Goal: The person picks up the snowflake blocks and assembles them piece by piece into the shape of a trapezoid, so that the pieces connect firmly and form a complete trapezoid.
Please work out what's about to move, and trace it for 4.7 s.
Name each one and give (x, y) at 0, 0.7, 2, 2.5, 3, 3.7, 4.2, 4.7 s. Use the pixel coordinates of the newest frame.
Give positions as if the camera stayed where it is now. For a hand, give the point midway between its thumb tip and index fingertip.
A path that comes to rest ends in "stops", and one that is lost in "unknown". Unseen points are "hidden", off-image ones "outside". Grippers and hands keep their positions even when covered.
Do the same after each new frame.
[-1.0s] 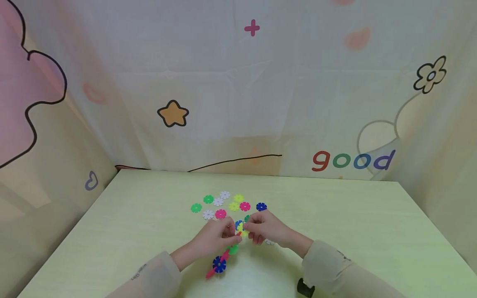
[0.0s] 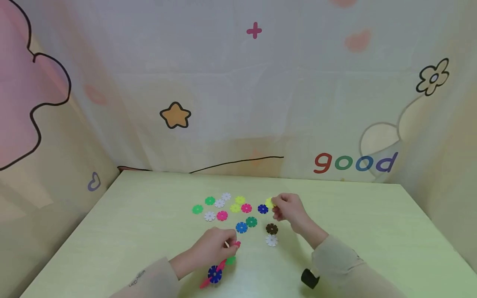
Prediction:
multicolored snowflake block chain: (223, 265) (225, 249) (224, 252) (225, 252) (236, 260) (234, 274) (234, 274) (231, 270)
yellow snowflake block: (270, 203) (250, 230) (254, 234) (253, 234) (251, 233) (245, 247) (244, 244) (240, 240)
left hand: (239, 238) (239, 224) (245, 227) (246, 229) (252, 231) (248, 236) (251, 242) (248, 237)
right hand: (271, 201) (254, 227) (253, 230) (253, 230) (254, 228) (270, 230) (272, 236) (275, 236)

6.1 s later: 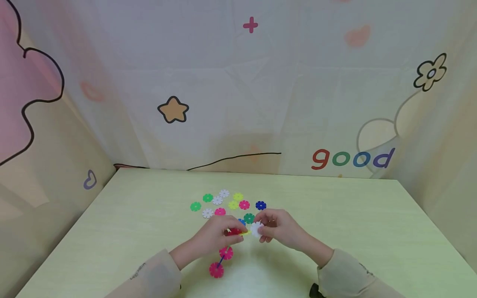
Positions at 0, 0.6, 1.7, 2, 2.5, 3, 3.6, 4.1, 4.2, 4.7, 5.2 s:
multicolored snowflake block chain: (226, 252) (224, 262) (209, 255) (204, 254) (203, 253) (207, 250) (204, 255) (229, 231) (230, 231) (233, 235) (234, 237)
yellow snowflake block: (244, 233) (246, 243) (231, 234) (227, 233) (227, 233) (229, 230) (233, 226) (236, 228) (237, 229) (238, 234) (239, 237)
white snowflake block: (256, 229) (255, 240) (240, 232) (237, 233) (236, 234) (238, 230) (244, 226) (246, 226) (247, 227) (248, 230) (248, 233)
brown snowflake block: (270, 226) (270, 226) (270, 226) (270, 226) (269, 225) (273, 228) (259, 223) (257, 226) (257, 226) (257, 230) (257, 233)
left hand: (249, 231) (249, 240) (241, 229) (238, 228) (238, 228) (239, 225) (245, 223) (247, 225) (247, 226) (249, 230) (249, 232)
right hand: (257, 222) (256, 230) (261, 212) (266, 216) (270, 222) (273, 220) (260, 217) (258, 218) (258, 219) (259, 222) (258, 224)

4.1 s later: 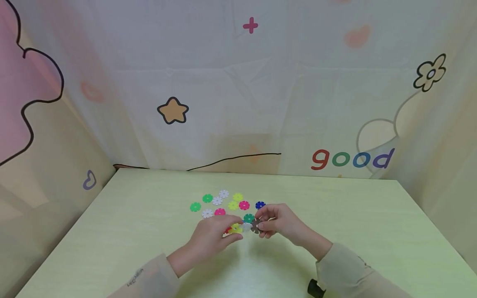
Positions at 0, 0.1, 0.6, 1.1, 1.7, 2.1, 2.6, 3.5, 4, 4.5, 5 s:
multicolored snowflake block chain: (229, 231) (230, 231) (233, 235) (234, 237) (232, 237) (212, 247) (209, 250) (209, 248) (219, 228) (226, 234) (227, 235)
yellow snowflake block: (236, 228) (237, 229) (238, 234) (239, 237) (235, 235) (223, 221) (209, 221) (211, 219) (222, 225) (228, 233) (229, 234)
white snowflake block: (246, 227) (247, 228) (248, 231) (248, 234) (243, 229) (231, 214) (215, 213) (217, 210) (230, 218) (237, 227) (237, 229)
brown snowflake block: (256, 226) (256, 227) (257, 231) (256, 234) (252, 225) (240, 208) (222, 203) (224, 202) (239, 213) (246, 223) (247, 227)
dark green snowflake block: (249, 218) (249, 218) (249, 218) (249, 218) (249, 218) (249, 218) (249, 218) (252, 222) (265, 220) (261, 220) (261, 224)
left hand: (247, 226) (247, 226) (249, 230) (249, 233) (252, 223) (244, 210) (230, 205) (230, 204) (239, 213) (246, 222) (248, 223)
right hand: (258, 219) (258, 219) (259, 222) (258, 225) (256, 217) (257, 207) (252, 211) (255, 218) (266, 216) (263, 214) (262, 219)

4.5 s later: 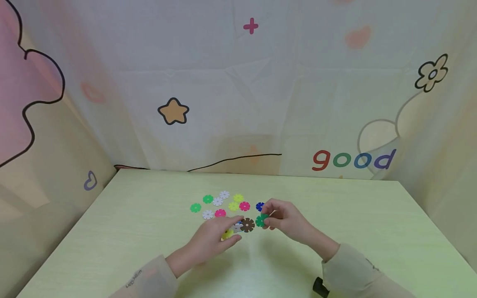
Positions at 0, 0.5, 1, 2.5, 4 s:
multicolored snowflake block chain: (226, 235) (227, 236) (229, 236) (203, 257) (211, 253)
yellow snowflake block: (228, 234) (229, 235) (230, 236) hidden (216, 244)
white snowflake block: (237, 228) (237, 230) (239, 232) hidden (225, 237)
dark green snowflake block: (262, 221) (261, 225) (258, 229) (255, 227) (237, 217)
right hand: (264, 215) (262, 220) (260, 224) (257, 223) (242, 209)

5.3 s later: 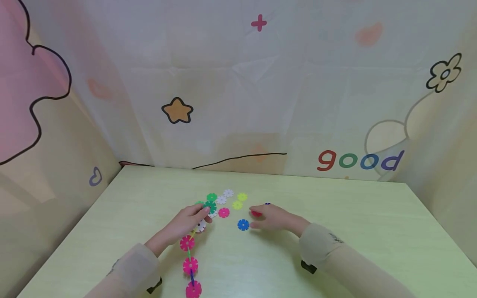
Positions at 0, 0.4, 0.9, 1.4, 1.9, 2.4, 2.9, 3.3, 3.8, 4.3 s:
multicolored snowflake block chain: (187, 243) (194, 245) (198, 247) (213, 247) (225, 247) (226, 248) (234, 250) (237, 253) (243, 258) (235, 254)
yellow snowflake block: (193, 234) (200, 236) (205, 238) (217, 237) (228, 236) (229, 237) (234, 239) (238, 242) (243, 246) (235, 243)
white snowflake block: (200, 226) (206, 227) (211, 229) (223, 228) (232, 225) (233, 227) (236, 230) (239, 233) (243, 236) hidden
dark green snowflake block: (210, 207) (215, 208) (220, 209) (228, 206) (234, 203) (234, 205) (234, 206) (237, 209) (240, 211) (231, 210)
pink snowflake block: (256, 213) (261, 216) (261, 219) (254, 212) (242, 213) (243, 212) (243, 214) (244, 215) (246, 216) (240, 217)
left hand: (216, 210) (223, 207) (226, 202) (234, 199) (239, 197) (241, 200) (242, 202) (244, 205) (247, 208) (241, 208)
right hand: (253, 213) (260, 213) (262, 216) (257, 208) (246, 210) (247, 210) (247, 211) (247, 213) (248, 215) (252, 215)

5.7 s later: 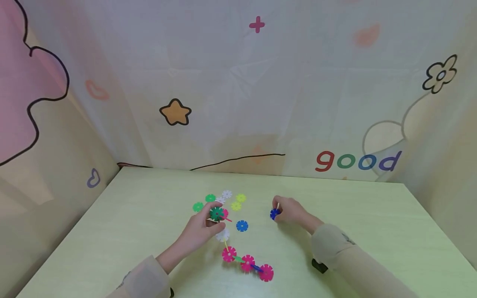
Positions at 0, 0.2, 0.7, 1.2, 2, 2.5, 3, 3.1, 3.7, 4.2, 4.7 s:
multicolored snowflake block chain: (230, 253) (232, 253) (239, 249) (246, 245) (250, 252) (253, 257) (250, 258) (246, 256) (207, 244) (206, 245) (211, 244)
yellow snowflake block: (227, 244) (229, 243) (235, 243) (242, 243) (246, 251) (248, 257) (245, 257) (240, 253) (202, 242) (201, 243) (205, 242)
white snowflake block: (223, 234) (225, 234) (232, 235) hidden hidden hidden hidden hidden (197, 234) (195, 236) (201, 234)
dark green snowflake block: (216, 214) (217, 214) (223, 217) (226, 223) (228, 231) (232, 236) (225, 239) (220, 236) (182, 220) (181, 221) (185, 221)
pink snowflake block: (227, 219) (229, 219) (234, 221) (238, 225) (240, 235) (243, 239) (235, 240) (230, 236) (193, 223) (192, 224) (196, 223)
dark blue snowflake block: (275, 214) (275, 217) (259, 219) (252, 228) (252, 236) (254, 239) (246, 238) (241, 234) (204, 223) (203, 224) (208, 223)
left hand: (230, 210) (232, 210) (238, 214) (241, 222) (245, 228) (249, 233) (248, 234) (242, 232) (208, 219) (206, 220) (211, 220)
right hand: (276, 210) (276, 212) (262, 215) (254, 222) (253, 230) (253, 234) (248, 231) (249, 227) (248, 218) (244, 220) (253, 221)

